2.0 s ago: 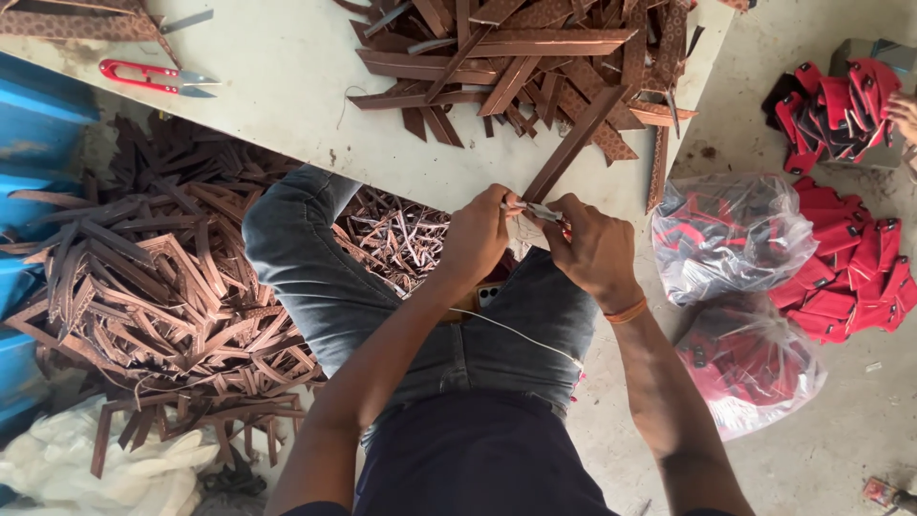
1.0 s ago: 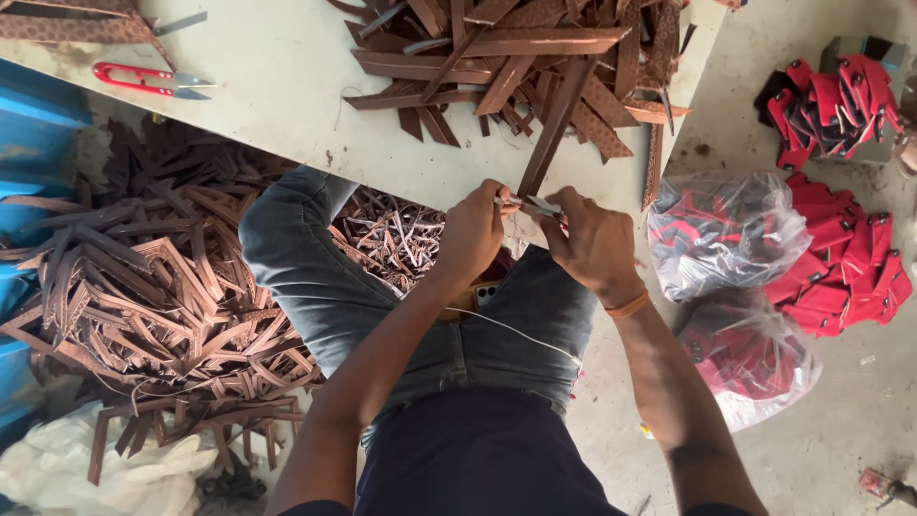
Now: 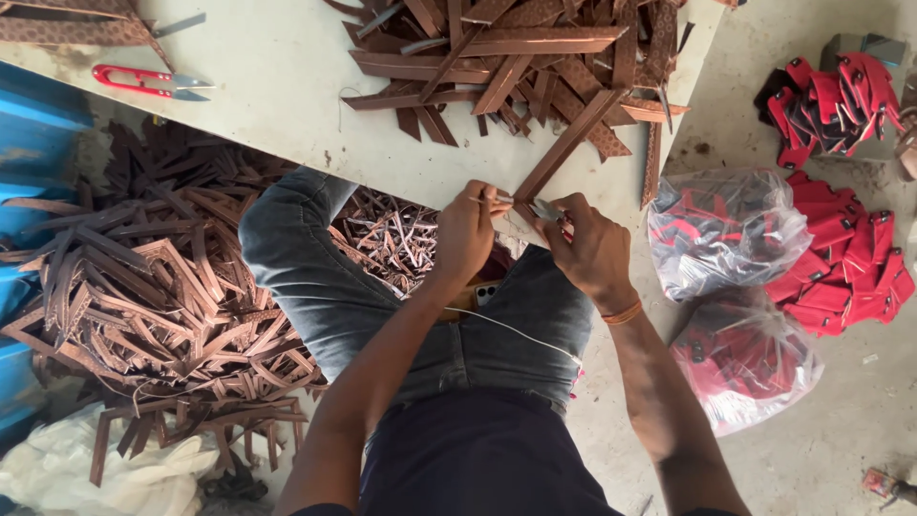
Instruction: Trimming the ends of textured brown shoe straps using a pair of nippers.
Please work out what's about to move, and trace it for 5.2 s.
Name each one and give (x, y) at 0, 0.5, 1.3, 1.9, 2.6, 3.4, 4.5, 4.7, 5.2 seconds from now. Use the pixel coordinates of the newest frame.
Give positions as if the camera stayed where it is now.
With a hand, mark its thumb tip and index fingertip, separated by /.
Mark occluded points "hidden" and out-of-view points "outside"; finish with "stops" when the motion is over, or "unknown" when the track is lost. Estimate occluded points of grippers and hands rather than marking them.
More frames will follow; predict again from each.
red-handled metal nippers: (550, 214) (586, 263) (578, 234) (586, 226) (595, 254) (588, 225) (558, 216) stops
brown V-shaped shoe strap: (556, 155) (619, 208) (230, 247) (185, 280) stops
brown V-shaped shoe strap: (540, 40) (540, 40) (540, 40) (537, 57) (572, 160) stops
thin brown strap offcut: (490, 201) (361, 214) hidden hidden hidden hidden hidden hidden hidden
left hand: (491, 192)/(494, 198) (361, 210)/(383, 210) (218, 305)/(244, 301) (475, 61)/(443, 63) (538, 198)/(527, 187) (534, 209)/(536, 196) (527, 191)/(521, 199) stops
right hand: (541, 219)/(558, 210) (556, 258)/(562, 247) (549, 235)/(548, 221) (558, 218)/(555, 216) (589, 245)/(596, 230) (563, 222)/(565, 212) (558, 216)/(562, 213) stops

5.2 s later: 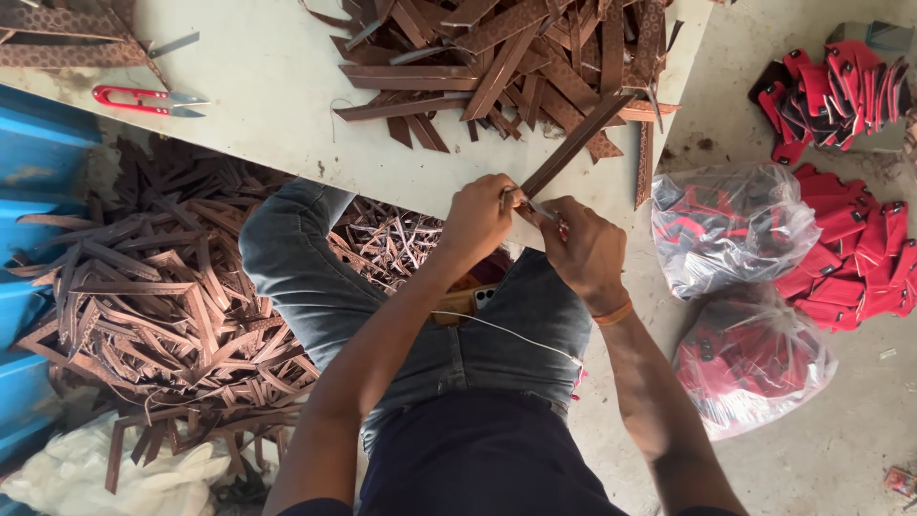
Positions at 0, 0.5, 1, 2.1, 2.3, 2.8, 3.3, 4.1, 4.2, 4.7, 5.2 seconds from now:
left hand: (518, 192)/(512, 197) (521, 223)/(523, 210) (517, 199)/(516, 197) (507, 199)/(510, 197) (507, 194)/(508, 193) (507, 189)/(509, 196) (510, 193)/(508, 194) (508, 199)/(505, 195) (511, 200)/(506, 196) (492, 194)/(493, 197) (492, 199)/(493, 200)
right hand: (545, 216)/(549, 209) (545, 210)/(551, 206) (546, 218)/(550, 210) (543, 217)/(557, 213) (539, 217)/(553, 213) (534, 216)/(549, 213) (534, 214)/(550, 214) (531, 206)/(551, 205) (533, 209)/(552, 206) (534, 214)/(547, 205) (525, 209)/(542, 209)

